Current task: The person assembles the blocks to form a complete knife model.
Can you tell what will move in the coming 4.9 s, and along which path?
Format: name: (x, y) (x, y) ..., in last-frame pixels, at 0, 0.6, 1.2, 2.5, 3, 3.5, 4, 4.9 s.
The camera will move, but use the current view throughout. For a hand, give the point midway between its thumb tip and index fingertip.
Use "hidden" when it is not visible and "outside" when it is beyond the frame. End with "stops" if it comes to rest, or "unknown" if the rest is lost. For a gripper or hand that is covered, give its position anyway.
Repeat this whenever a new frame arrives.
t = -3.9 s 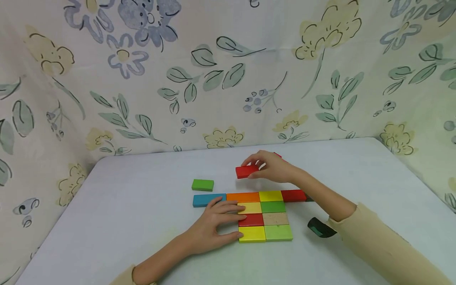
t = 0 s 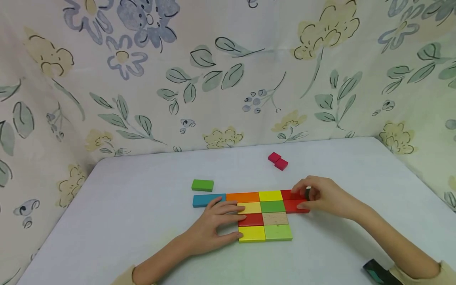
green rectangular block: (202, 185) (202, 185) (202, 185) (203, 185) (217, 179) (219, 179) (224, 178) (246, 169)
right hand: (294, 202) (270, 184) (237, 178) (208, 186) (222, 179) (215, 181) (220, 179) (242, 171)

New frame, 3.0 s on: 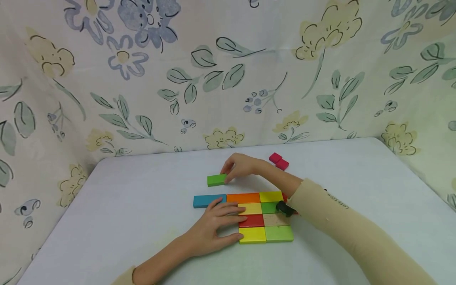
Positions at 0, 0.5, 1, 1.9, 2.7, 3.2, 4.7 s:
green rectangular block: (217, 180) (219, 180) (224, 178) (246, 170) (272, 178) (290, 195) (301, 217)
right hand: (223, 180) (216, 181) (221, 180) (243, 172) (269, 180) (287, 196) (299, 221)

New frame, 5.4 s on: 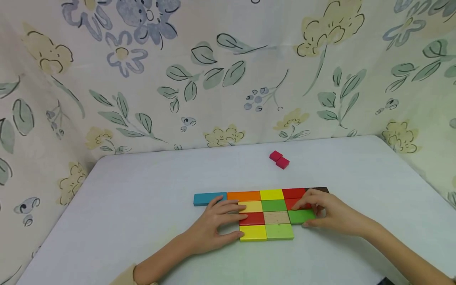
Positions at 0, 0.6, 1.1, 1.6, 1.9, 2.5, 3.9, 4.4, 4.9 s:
small pink square block: (282, 162) (282, 162) (282, 162) (282, 162) (282, 162) (282, 162) (298, 175) (313, 190) (318, 198)
right hand: (298, 219) (298, 220) (301, 203) (293, 173) (286, 163) (282, 163) (299, 178) (314, 191) (320, 200)

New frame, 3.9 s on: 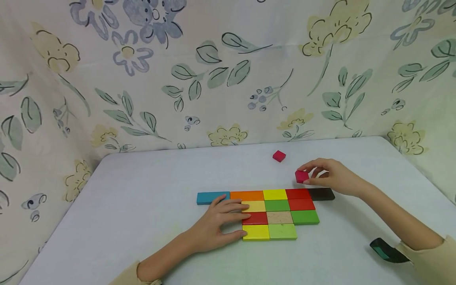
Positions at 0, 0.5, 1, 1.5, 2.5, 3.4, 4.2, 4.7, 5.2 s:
small pink square block: (302, 176) (317, 191) (322, 199) (321, 202) stops
right hand: (303, 178) (318, 192) (324, 201) (323, 204) (321, 207) (326, 199) (300, 164) (285, 152) (280, 153)

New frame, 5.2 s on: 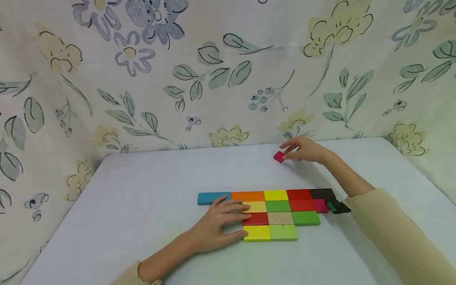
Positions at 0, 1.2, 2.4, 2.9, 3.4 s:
small pink square block: (280, 157) (279, 160) (295, 180) (302, 202) (305, 226)
right hand: (281, 154) (281, 160) (298, 184) (305, 206) (309, 230)

